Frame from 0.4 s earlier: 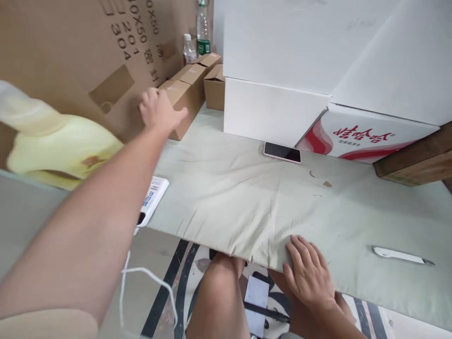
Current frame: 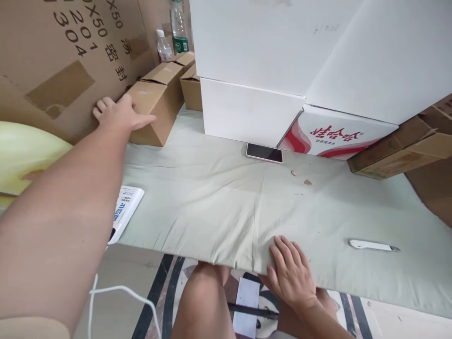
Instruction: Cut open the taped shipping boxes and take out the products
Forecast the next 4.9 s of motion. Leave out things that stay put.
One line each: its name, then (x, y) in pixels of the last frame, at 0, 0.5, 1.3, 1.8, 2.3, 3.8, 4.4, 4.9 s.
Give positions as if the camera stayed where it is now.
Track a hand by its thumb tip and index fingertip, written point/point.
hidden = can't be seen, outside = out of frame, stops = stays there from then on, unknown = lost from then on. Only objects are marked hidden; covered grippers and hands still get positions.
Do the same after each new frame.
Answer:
small brown taped shipping box: (150, 111) (175, 137) (287, 216) (283, 212) (286, 215) (277, 213) (283, 216) (288, 218)
white utility knife: (373, 246) (373, 246) (377, 246) (402, 247) (414, 232) outside (438, 280) (427, 272)
left hand: (160, 117)/(130, 104) (202, 156)/(161, 137) (308, 201)/(302, 194) (300, 199)/(285, 200) (299, 201)/(285, 201) (298, 202)/(285, 201) (299, 204)/(287, 201) (301, 205)/(286, 200)
right hand: (270, 262)/(267, 247) (271, 260)/(270, 242) (364, 246)/(359, 232) (400, 249)/(391, 238) (435, 196)/(387, 220) (397, 226)/(369, 246) (407, 222)/(379, 245) (424, 225)/(386, 248)

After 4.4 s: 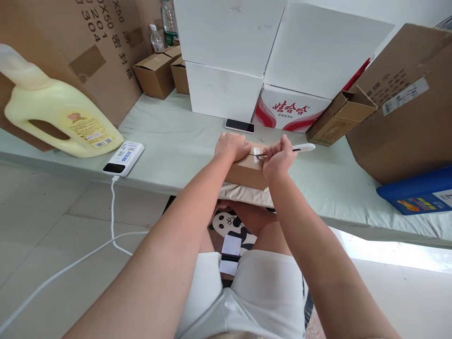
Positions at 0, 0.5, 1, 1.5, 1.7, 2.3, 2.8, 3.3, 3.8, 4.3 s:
white utility knife: (290, 150) (293, 154) (298, 154) (310, 189) (314, 190) stops
left hand: (247, 143)/(244, 147) (248, 143)/(243, 147) (247, 143)/(243, 147) (247, 145)/(248, 144) (244, 149)/(252, 143) (244, 148)/(252, 143) (246, 150)/(253, 144) (245, 151)/(250, 146) (244, 144)/(246, 144) (238, 139)/(242, 145)
right hand: (285, 130)/(283, 154) (298, 135)/(289, 158) (310, 141)/(300, 158) (304, 191)/(306, 188) (299, 185)/(300, 179) (271, 168)/(276, 156) (272, 168)/(274, 159) (272, 169)/(276, 160) (272, 169)/(276, 160) (286, 166)/(285, 176)

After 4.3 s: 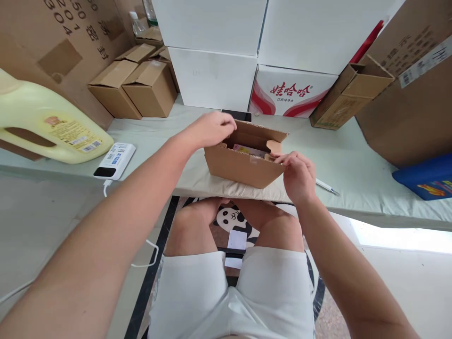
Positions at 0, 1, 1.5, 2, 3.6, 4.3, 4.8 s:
small brown taped shipping box: (245, 156) (251, 163) (255, 165) (254, 165) (260, 159) (289, 154) (236, 133)
pink product box: (249, 151) (249, 151) (249, 151) (250, 165) (248, 156) (265, 148) (380, 176)
left hand: (229, 130)/(235, 136) (213, 170)/(221, 171) (215, 170)/(222, 168) (216, 171)/(224, 169) (229, 167)/(230, 166) (225, 154)/(223, 152) (192, 136)/(191, 130)
right hand: (285, 156)/(284, 168) (275, 172)/(278, 179) (276, 175)/(270, 172) (276, 179)/(282, 181) (259, 168)/(262, 166) (277, 146)/(288, 142) (378, 182)/(333, 163)

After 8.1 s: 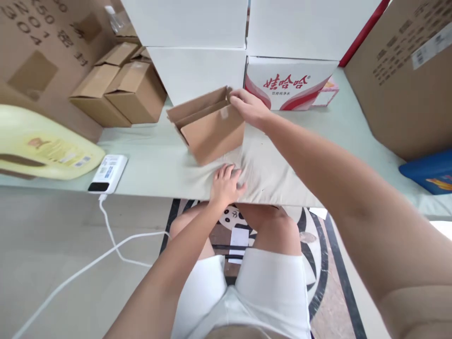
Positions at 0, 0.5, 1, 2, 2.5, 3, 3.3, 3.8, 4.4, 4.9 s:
small brown taped shipping box: (210, 127) (312, 101) (362, 102) (350, 100) (344, 94) (339, 84) (332, 91) (323, 101) stops
long brown taped shipping box: (136, 92) (136, 92) (136, 92) (136, 92) (136, 92) (136, 92) (136, 92) (136, 92) (146, 96) (170, 126)
left hand: (244, 183)/(241, 171) (243, 183)/(242, 171) (241, 181)/(240, 170) (240, 181)/(239, 171) (240, 181)/(239, 171) (244, 185)/(241, 173) (242, 184)/(239, 173) (170, 106)/(157, 94) (166, 100)/(136, 85) (193, 140)/(165, 120)
right hand: (231, 99)/(232, 103) (351, 111)/(339, 115) (377, 111)/(371, 116) (374, 108)/(368, 108) (341, 113)/(352, 103) (300, 102)/(314, 84) (236, 166)/(233, 158) (234, 172)/(236, 164) (234, 171)/(235, 163) (237, 171)/(238, 163)

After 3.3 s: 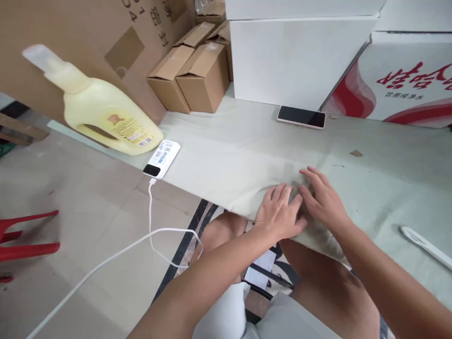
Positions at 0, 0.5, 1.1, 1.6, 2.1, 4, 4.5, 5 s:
long brown taped shipping box: (203, 77) (203, 77) (213, 80) (235, 118) (290, 143) (303, 157) (308, 159) (297, 178)
left hand: (304, 213)/(301, 196) (240, 94)/(230, 76) (234, 86)/(207, 65) (259, 141)/(233, 111) (296, 178)/(285, 137) (247, 168)/(238, 128) (266, 191)/(261, 144) (266, 172)/(263, 154)
right hand: (301, 186)/(297, 173) (294, 193)/(298, 182) (296, 190)/(298, 180) (302, 192)/(302, 181) (303, 192)/(301, 182) outside/(432, 174) (403, 177)/(385, 149) (418, 198)/(410, 183)

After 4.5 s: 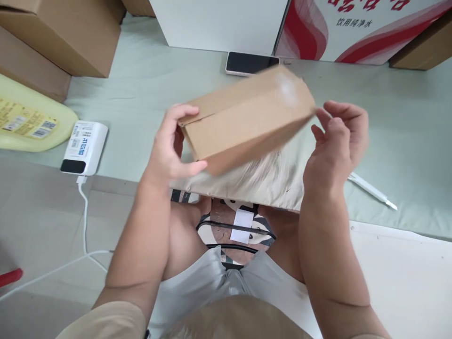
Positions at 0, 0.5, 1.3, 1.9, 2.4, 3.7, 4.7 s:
white utility knife: (371, 189) (371, 189) (406, 179) outside hidden hidden hidden
long brown taped shipping box: (247, 121) (241, 145) (253, 146) (255, 146) (263, 149) (281, 166) (286, 173)
yellow product box: hidden hidden hidden hidden hidden (282, 160) (334, 140)
left hand: (203, 168)/(188, 110) (198, 146)/(192, 123) (211, 139)/(207, 125) (210, 141)/(208, 125) (217, 145)/(215, 119) (205, 160)/(232, 158) (222, 169)/(222, 162)
right hand: (332, 125)/(320, 96) (345, 144)/(341, 131) unknown

